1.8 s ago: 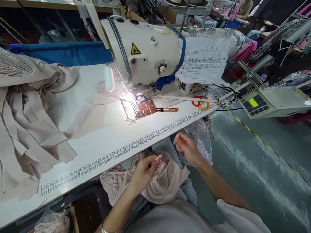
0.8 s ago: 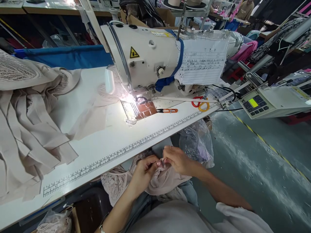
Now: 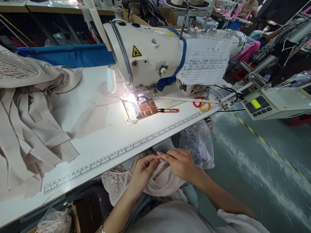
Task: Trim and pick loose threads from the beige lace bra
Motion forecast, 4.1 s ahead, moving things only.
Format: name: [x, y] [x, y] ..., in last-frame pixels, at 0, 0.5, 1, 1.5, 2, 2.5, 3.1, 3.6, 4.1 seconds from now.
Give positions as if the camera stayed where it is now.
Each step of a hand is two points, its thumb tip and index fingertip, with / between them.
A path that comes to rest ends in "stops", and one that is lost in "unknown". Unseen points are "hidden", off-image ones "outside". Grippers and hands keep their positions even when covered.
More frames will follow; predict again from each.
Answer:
left hand: [161, 158]/[165, 161] [162, 158]/[165, 161] [161, 158]/[165, 161] [168, 162]/[167, 172] [161, 158]/[160, 162] [160, 158]/[162, 160] [161, 159]/[162, 160] [163, 160]/[161, 164] [170, 162]/[168, 174]
right hand: [166, 157]/[157, 153] [166, 157]/[157, 154] [165, 158]/[155, 153] [169, 149]/[165, 161] [170, 154]/[159, 151] [168, 154]/[158, 152] [167, 156]/[157, 152] [165, 160]/[154, 151] [173, 146]/[183, 158]

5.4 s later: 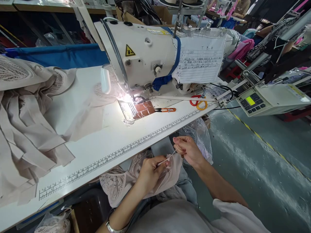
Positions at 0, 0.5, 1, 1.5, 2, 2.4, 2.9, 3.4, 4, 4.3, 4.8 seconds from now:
beige lace bra: [167, 174] [163, 178] [163, 177] [163, 173] [162, 173] [162, 171] [161, 174] [160, 173] [159, 174] [159, 174] [162, 171]
narrow beige fabric strip: [163, 161] [156, 162] [157, 163] [152, 163] [159, 160] hidden hidden hidden hidden hidden hidden
left hand: [168, 161]/[165, 172] [162, 159]/[161, 167] [163, 162]/[165, 169] [158, 161]/[153, 171] [156, 158]/[155, 169] [156, 158]/[154, 171] [157, 159]/[154, 171] [159, 157]/[162, 161] [158, 157]/[161, 161] [159, 157]/[162, 161] [161, 159]/[156, 171]
right hand: [175, 135]/[188, 145] [161, 165]/[163, 160] [166, 153]/[168, 161] [184, 133]/[186, 135] [164, 153]/[168, 160] [168, 143]/[172, 154] [165, 146]/[167, 160] [167, 155]/[156, 151] [165, 155]/[153, 151] [166, 155]/[154, 150] [187, 133]/[178, 138]

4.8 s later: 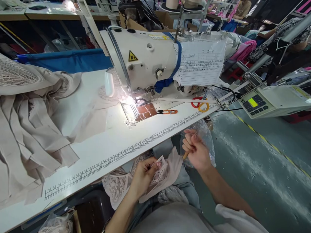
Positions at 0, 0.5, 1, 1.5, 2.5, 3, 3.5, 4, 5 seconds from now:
beige lace bra: [163, 172] [162, 175] [161, 175] [164, 172] [162, 174] [164, 169] [162, 181] [151, 175] [156, 181]
wooden-handled thread pick: [187, 153] hidden hidden hidden hidden [218, 141] hidden hidden [171, 170]
left hand: [163, 161]/[158, 172] [164, 161]/[160, 170] [162, 161]/[160, 170] [161, 162]/[160, 171] [152, 164]/[156, 170] [153, 162]/[154, 165] [154, 165]/[152, 173] unknown
right hand: [188, 135]/[179, 139] [165, 151]/[168, 156] [163, 153]/[167, 157] [178, 138]/[180, 143] [166, 158]/[154, 154] [232, 124]/[234, 134] [161, 162]/[166, 163] [165, 165]/[159, 166] [164, 151]/[153, 154]

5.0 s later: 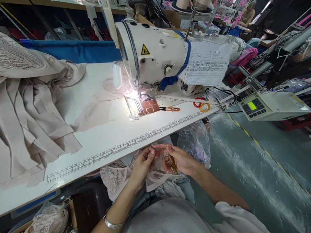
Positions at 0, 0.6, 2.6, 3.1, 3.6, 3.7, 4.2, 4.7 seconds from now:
beige lace bra: [157, 173] [158, 172] [156, 163] [148, 154] [135, 140] [133, 144] [127, 136] [129, 143]
orange thread snips: [170, 109] [170, 109] [170, 109] [166, 109] [184, 102] stops
left hand: [156, 149]/[156, 156] [164, 156]/[160, 157] [161, 186]/[164, 180] unknown
right hand: [166, 145]/[155, 147] [168, 154]/[160, 150] [176, 91]/[169, 85] [166, 109]/[164, 107] [145, 149]/[139, 145] [140, 151]/[135, 146] [138, 140]/[145, 142] [140, 137]/[149, 145]

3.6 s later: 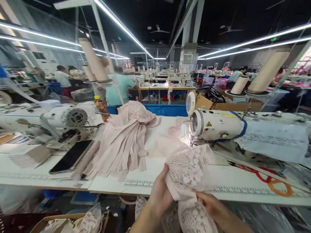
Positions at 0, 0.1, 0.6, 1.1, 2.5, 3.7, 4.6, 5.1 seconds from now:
beige lace bra: [189, 183] [186, 185] [181, 175] [182, 182] outside outside outside outside
left hand: [169, 161]/[180, 161] [169, 163]/[179, 162] [161, 159]/[172, 152] [159, 163]/[169, 155] unknown
right hand: [194, 197]/[185, 190] [190, 196]/[183, 188] [189, 184]/[194, 190] [192, 182]/[197, 195] outside outside outside [202, 232]/outside

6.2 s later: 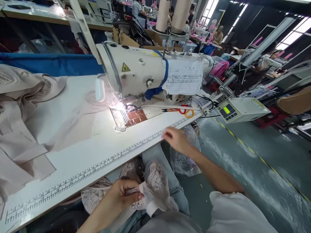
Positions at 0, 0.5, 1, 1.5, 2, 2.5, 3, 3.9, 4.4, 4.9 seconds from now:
beige lace bra: [153, 191] [144, 179] [136, 183] [136, 191] [137, 189] [135, 191] [135, 191] [136, 190] [136, 189] [139, 202]
red and yellow scissors: [184, 110] [188, 114] [185, 145] [158, 175] [156, 177] [156, 179] [155, 180] [162, 153] [170, 121] [166, 124]
left hand: [149, 195]/[144, 203] [138, 184]/[141, 187] [137, 182]/[140, 185] [139, 184]/[143, 188] [139, 186]/[142, 190] [138, 185]/[142, 190] [138, 188]/[138, 199] [138, 186]/[140, 187] [136, 185]/[142, 187] [137, 191]/[131, 194]
right hand: [163, 136]/[164, 138] [190, 116]/[191, 113] [181, 151]/[184, 151] [164, 174]/[159, 169] [160, 182]/[162, 174] [159, 185]/[165, 178] [160, 186]/[157, 176] [164, 158]/[168, 156] [176, 123]/[174, 120] [140, 185]/[154, 178]

